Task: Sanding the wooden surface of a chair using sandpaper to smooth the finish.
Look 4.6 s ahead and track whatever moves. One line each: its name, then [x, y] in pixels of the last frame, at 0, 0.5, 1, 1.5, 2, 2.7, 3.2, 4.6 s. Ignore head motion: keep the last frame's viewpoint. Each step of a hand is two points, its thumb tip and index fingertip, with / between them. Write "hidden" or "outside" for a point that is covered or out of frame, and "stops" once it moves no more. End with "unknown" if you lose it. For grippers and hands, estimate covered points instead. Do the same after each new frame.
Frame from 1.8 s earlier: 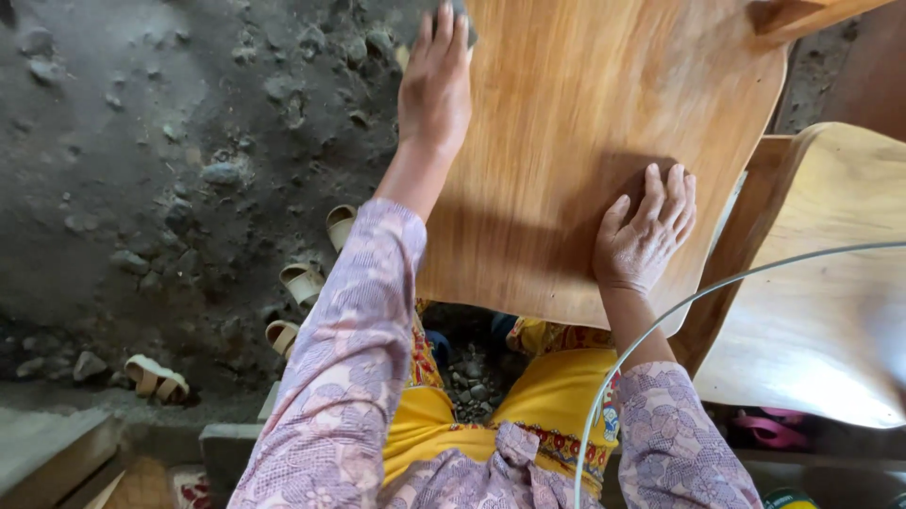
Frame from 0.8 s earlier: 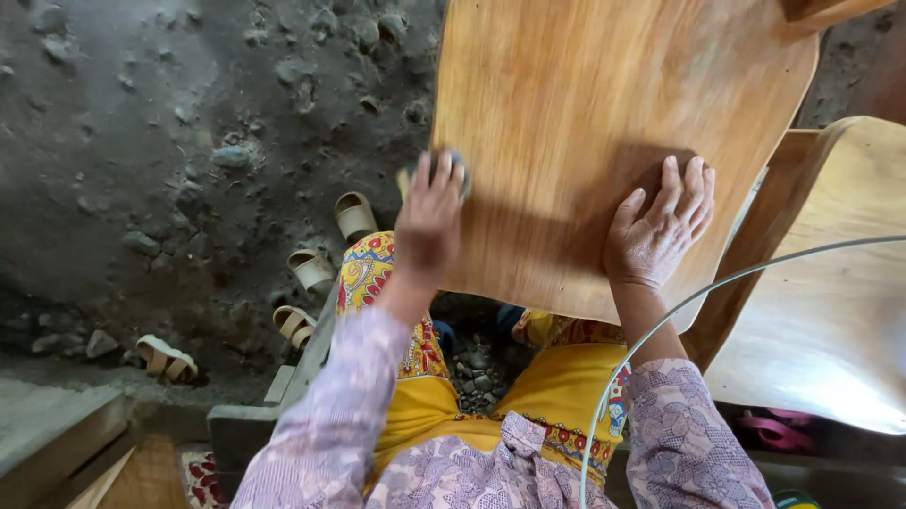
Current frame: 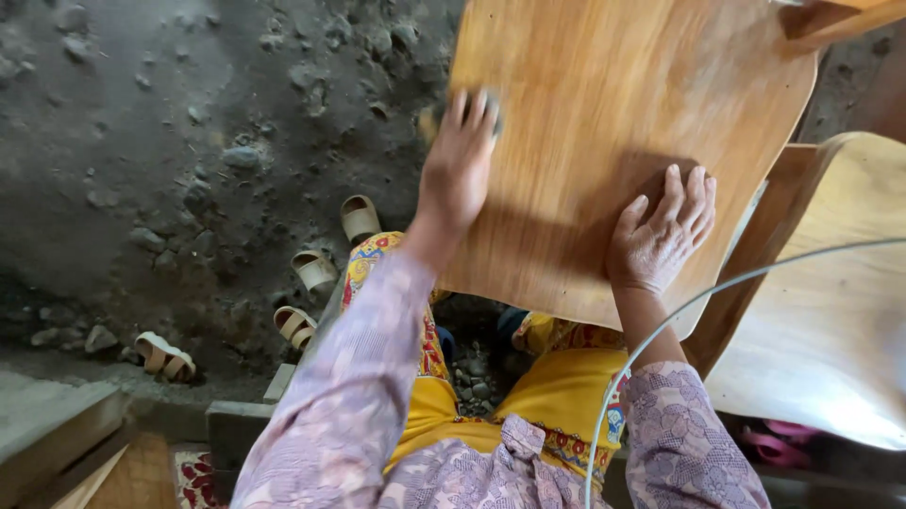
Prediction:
wooden chair with carved backrest: [623, 124] [630, 125] [617, 127] [624, 127] [623, 126] [620, 128] [630, 127] [588, 142]
gray folded sandpaper: [474, 113] [454, 18] [468, 183] [465, 141] [463, 98] [456, 199] [444, 29] [453, 274]
left hand: [481, 138]/[493, 107] [496, 28]/outside [476, 207]/[478, 180] [479, 30]/[493, 12] [473, 122]/[478, 85] [458, 218]/[468, 192] [484, 46]/[498, 8] [433, 257]/[437, 253]
right hand: [646, 200]/[672, 168] [645, 198]/[673, 166] [639, 199]/[671, 165] [644, 199]/[673, 166] [646, 193]/[673, 161] [645, 194]/[673, 162] [643, 197]/[671, 166] [658, 287]/[673, 293]

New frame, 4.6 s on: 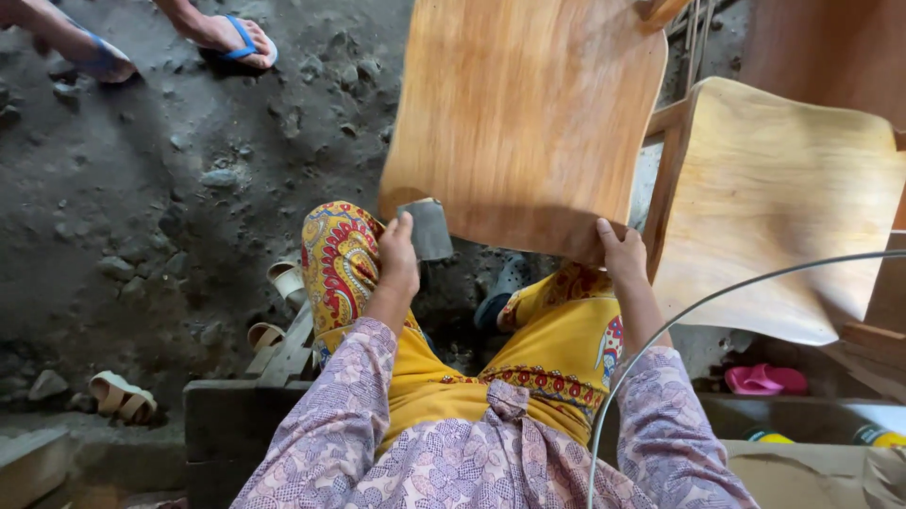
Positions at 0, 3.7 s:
gray folded sandpaper: [428, 229] [389, 203]
left hand: [409, 211]/[412, 214] [368, 183]/[374, 181]

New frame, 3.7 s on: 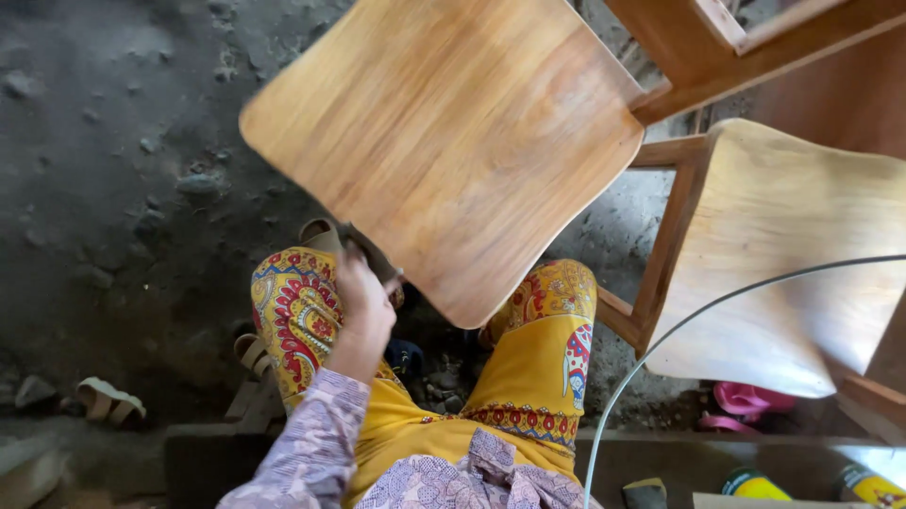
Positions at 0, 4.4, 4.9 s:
wooden chair with carved backrest: hidden [457, 131] [411, 126]
left hand: [347, 240]/[355, 233] [275, 158]/[277, 172] [173, 47]/[172, 70]

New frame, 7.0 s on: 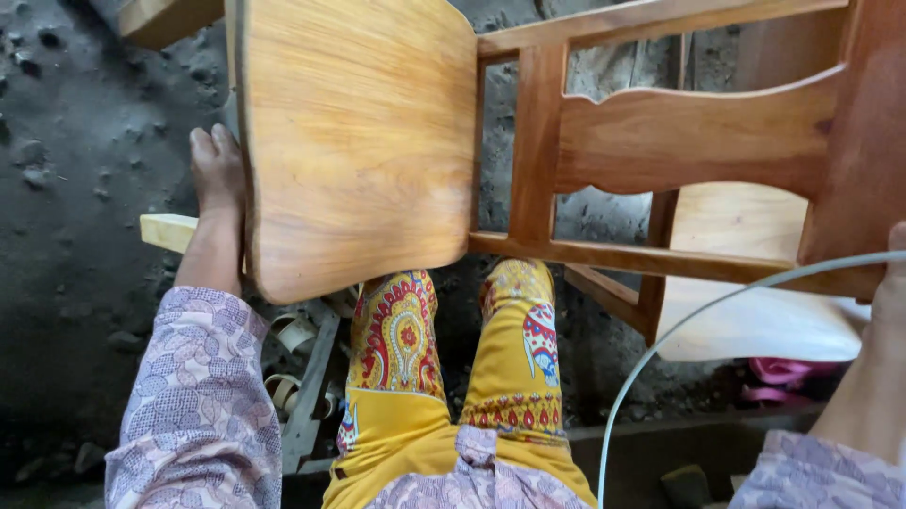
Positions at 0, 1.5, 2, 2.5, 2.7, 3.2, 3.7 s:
wooden chair with carved backrest: [418, 141] [408, 130] [410, 135] [402, 132] [410, 123] [410, 148] [386, 167]
gray folded sandpaper: [231, 116] [174, 116] [166, 114] [322, 202] [409, 252] [491, 261] [521, 232]
left hand: [215, 122]/[216, 141] [165, 122]/[164, 145] [133, 123]/[132, 134] unknown
right hand: [886, 202]/[875, 217] [830, 216]/[828, 267] [831, 214]/[829, 244] [833, 204]/[830, 224] [828, 204]/[827, 231] [825, 203]/[825, 229] [828, 198]/outside

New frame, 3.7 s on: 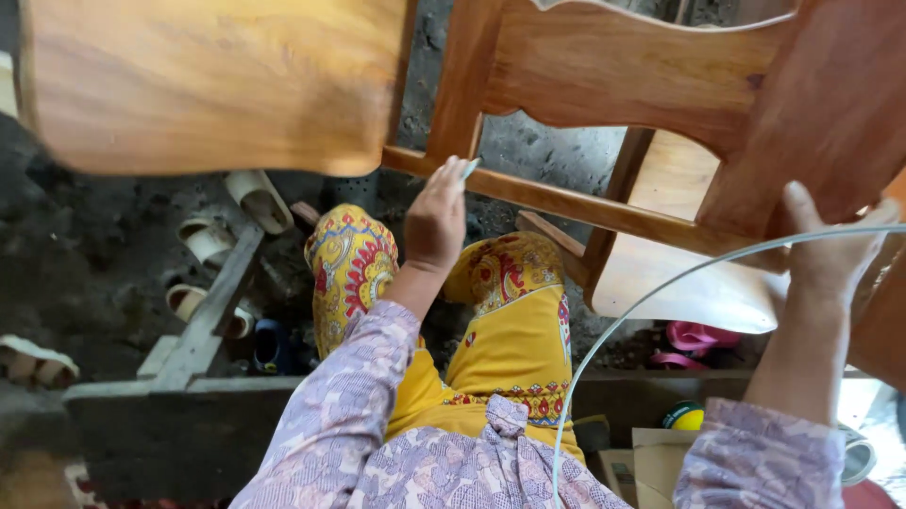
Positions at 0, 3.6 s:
gray folded sandpaper: [464, 170] [641, 194]
left hand: [456, 186]/[461, 161] [647, 219]/[659, 201]

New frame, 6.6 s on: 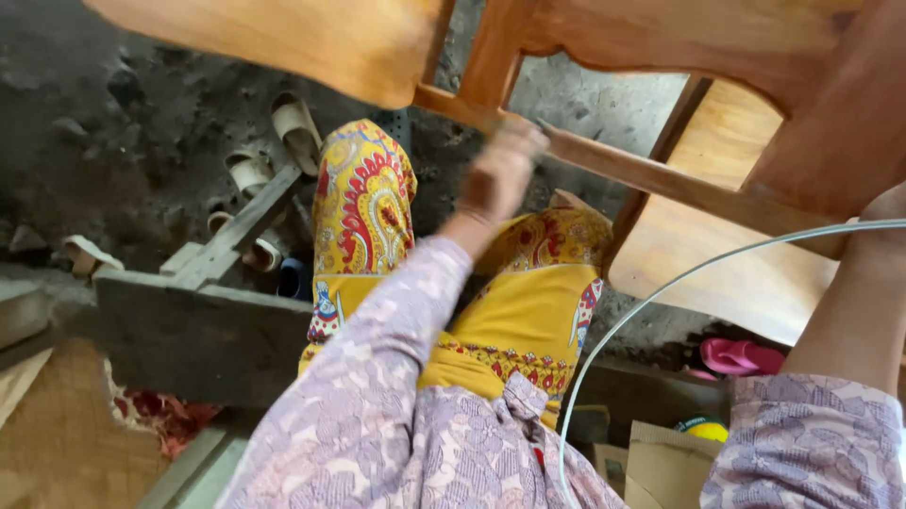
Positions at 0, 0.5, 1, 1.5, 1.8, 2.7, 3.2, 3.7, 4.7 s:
wooden chair with carved backrest: hidden hidden [364, 27] [382, 35] [379, 35] [391, 40] [404, 35] [395, 34] [379, 40]
gray folded sandpaper: [521, 130] [732, 195] [566, 137] [635, 174] [624, 170] [656, 189] [761, 215] [775, 217] [545, 149]
left hand: [532, 152]/[542, 140] [729, 215]/[758, 212] [586, 168]/[602, 143] [628, 204]/[660, 193] [641, 202]/[658, 186] [653, 204]/[679, 198] [743, 239]/[786, 237] [761, 246]/[806, 240] [550, 173]/[576, 153]

